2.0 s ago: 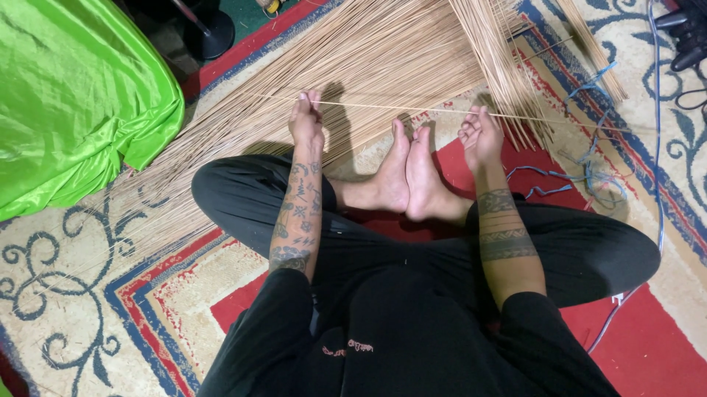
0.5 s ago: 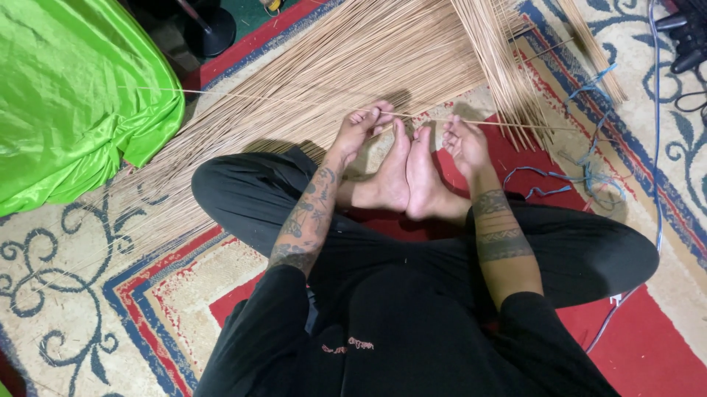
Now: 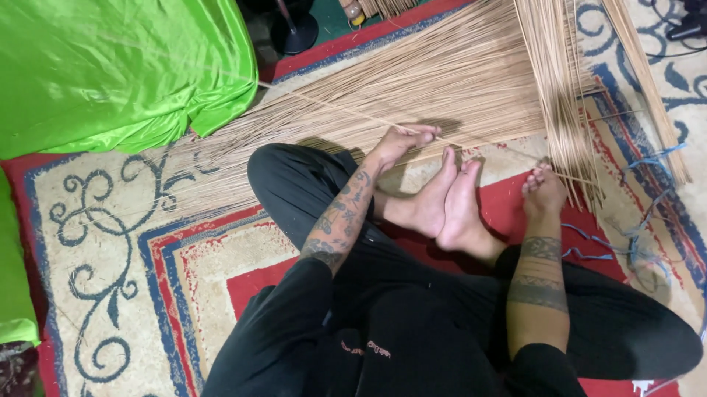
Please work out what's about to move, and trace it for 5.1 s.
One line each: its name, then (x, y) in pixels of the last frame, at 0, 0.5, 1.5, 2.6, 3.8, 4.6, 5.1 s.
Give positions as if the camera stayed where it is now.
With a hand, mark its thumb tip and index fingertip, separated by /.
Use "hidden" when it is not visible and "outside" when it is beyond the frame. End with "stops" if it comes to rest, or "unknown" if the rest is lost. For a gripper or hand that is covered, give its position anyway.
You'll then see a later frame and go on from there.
thin tan reed stick: (348, 111) (327, 81) (567, 145) (561, 147) (516, 163) (572, 76) hidden
left hand: (434, 137)/(437, 128) (382, 105)/(382, 94) (449, 161)/(453, 148) (447, 152)/(445, 131) (426, 155)/(424, 136) (385, 148)/(394, 144) (352, 109)/(356, 103)
right hand: (546, 167)/(542, 164) (498, 167)/(497, 156) (517, 162)/(511, 155) (543, 160)/(543, 155) (500, 167)/(503, 160) (579, 183)/(588, 171) (504, 160)/(504, 153)

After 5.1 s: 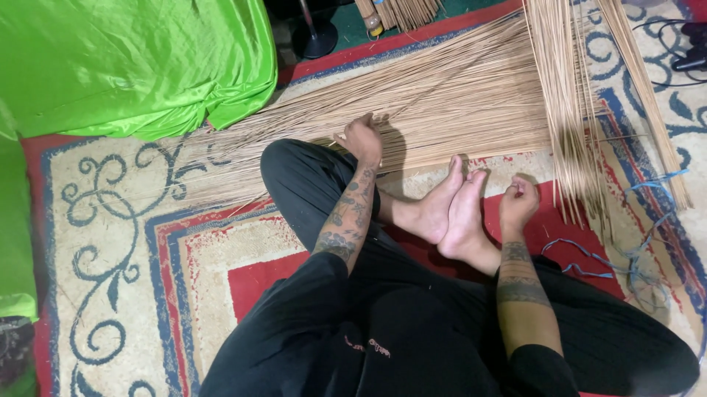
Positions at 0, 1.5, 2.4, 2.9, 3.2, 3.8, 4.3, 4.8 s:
thin tan reed stick: (359, 135) (448, 170) (390, 154) (365, 116) (294, 99) (338, 152) (337, 159) (344, 157)
blue string: (627, 268) (613, 287) (597, 241) (619, 260) stops
medium bundle of reed sticks: (561, 99) (561, 99) (561, 99) (561, 99) (561, 99) (558, 159) (558, 125) (563, 142)
left hand: (368, 122)/(373, 117) (445, 171)/(450, 167) (419, 156)/(428, 152) (392, 126)/(410, 130) (352, 110)/(364, 113) (373, 157)/(379, 154) (384, 165)/(391, 161) (387, 160)/(395, 155)
right hand: (515, 184)/(514, 176) (609, 249)/(615, 255) (581, 179)/(617, 158) (503, 185)/(500, 171) (535, 202)/(560, 180) (556, 213)/(554, 211) (551, 161)/(571, 152) (529, 194)/(567, 182)

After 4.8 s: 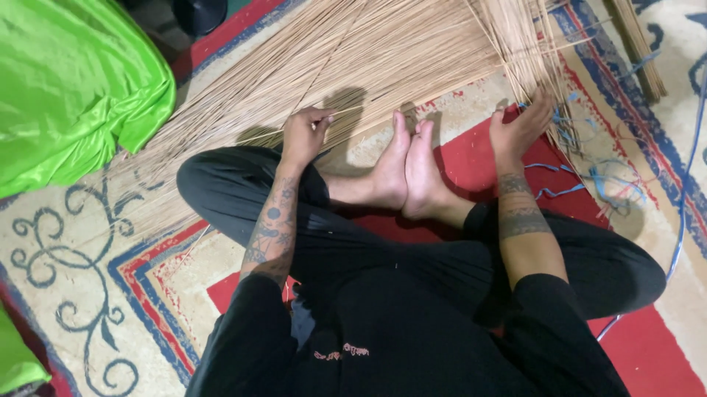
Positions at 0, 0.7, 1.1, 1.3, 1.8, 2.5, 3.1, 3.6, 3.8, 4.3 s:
thin tan reed stick: (282, 130) (467, 97) (506, 85) (509, 94) (505, 87) (509, 110) (495, 101) (480, 88) (453, 95) (389, 90)
medium bundle of reed sticks: (521, 46) (479, 14) stops
left hand: (331, 119)/(338, 111) (382, 104)/(390, 97) (345, 96)/(341, 78) (312, 86)/(320, 76) (300, 72)/(299, 66) (322, 70)/(321, 67) (336, 67)/(344, 54) (331, 65)/(334, 66) (382, 79)/(391, 75) (391, 87)/(397, 76)
right hand: (501, 109)/(540, 85) (528, 84)/(511, 81) (605, 101)/(591, 98) (625, 100)/(606, 99) (575, 81)/(553, 79) (460, 97)/(446, 91) (458, 91)/(446, 86) (510, 81)/(503, 76) (460, 90)/(452, 90) (456, 91)/(448, 95)

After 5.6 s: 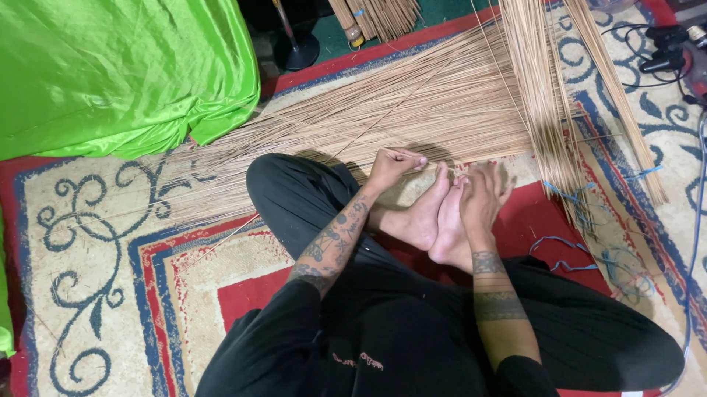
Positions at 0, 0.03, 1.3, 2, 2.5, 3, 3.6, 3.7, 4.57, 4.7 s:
thin tan reed stick: (326, 121) (320, 117) (421, 135) (496, 109) hidden hidden hidden hidden hidden hidden
left hand: (425, 162)/(425, 154) (426, 163)/(425, 153) (405, 146)/(407, 141) (439, 201)/(443, 200) (436, 198)/(439, 198) (426, 192)/(429, 195) (346, 149)/(351, 146) (346, 149)/(350, 147) (419, 160)/(426, 161) (405, 152)/(407, 147)
right hand: (464, 179)/(467, 172) (465, 179)/(466, 173) (520, 171)/(517, 176) (478, 170)/(478, 164) (571, 210)/(571, 203) (569, 219)/(568, 211) (536, 217)/(537, 211) (535, 216)/(534, 210) (512, 202)/(504, 200) (532, 199)/(529, 199)

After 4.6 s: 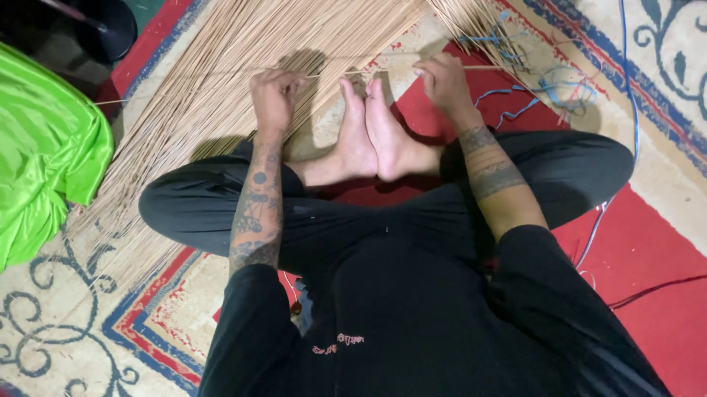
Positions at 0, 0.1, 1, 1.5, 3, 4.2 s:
thin tan reed stick: (309, 76) (302, 68) (288, 85) (382, 63) (444, 71) (367, 70)
left hand: (300, 75)/(308, 71) (281, 73)/(279, 66) (279, 92)/(279, 86) (294, 79)/(289, 75) (222, 48)/(223, 38) (298, 47)/(303, 40)
right hand: (423, 66)/(416, 67) (444, 51)/(441, 51) (435, 65)/(445, 67) (428, 60)/(428, 57) (402, 72)/(402, 69) (391, 82)/(388, 78)

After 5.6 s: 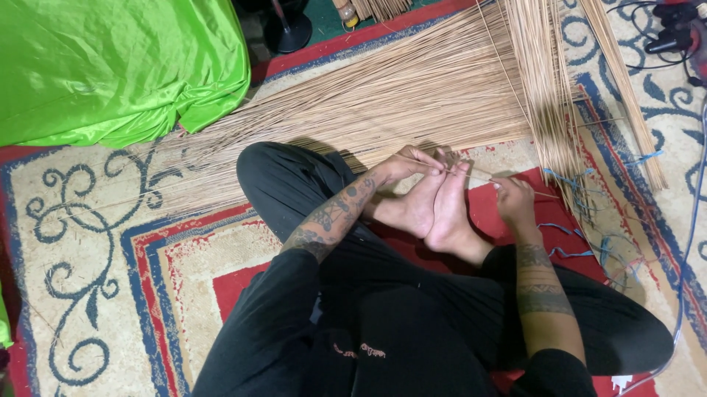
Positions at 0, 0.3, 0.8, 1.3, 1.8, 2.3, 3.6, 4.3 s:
thin tan reed stick: (370, 144) (338, 98) (347, 100) (347, 94) (346, 96) (345, 95) (318, 130) (341, 119)
left hand: (441, 174)/(445, 164) (426, 139)/(433, 131) (431, 146)/(431, 135) (429, 144)/(429, 134) (425, 139)/(424, 133) (425, 136)/(423, 131) (446, 165)/(452, 158) (443, 161)/(448, 153)

